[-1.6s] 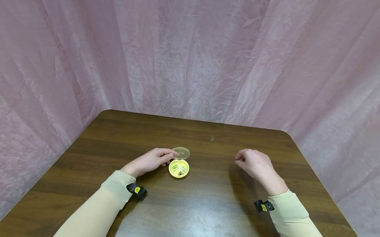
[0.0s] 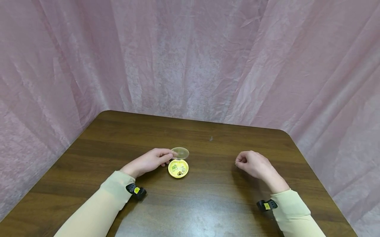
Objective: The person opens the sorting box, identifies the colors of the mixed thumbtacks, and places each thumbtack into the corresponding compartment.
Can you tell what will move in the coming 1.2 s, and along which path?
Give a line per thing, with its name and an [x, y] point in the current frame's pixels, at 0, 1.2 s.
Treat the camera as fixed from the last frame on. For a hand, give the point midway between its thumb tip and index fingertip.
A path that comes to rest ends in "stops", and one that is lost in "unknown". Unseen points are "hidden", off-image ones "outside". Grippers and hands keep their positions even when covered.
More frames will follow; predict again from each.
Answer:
right hand: [235, 164] [201, 158]

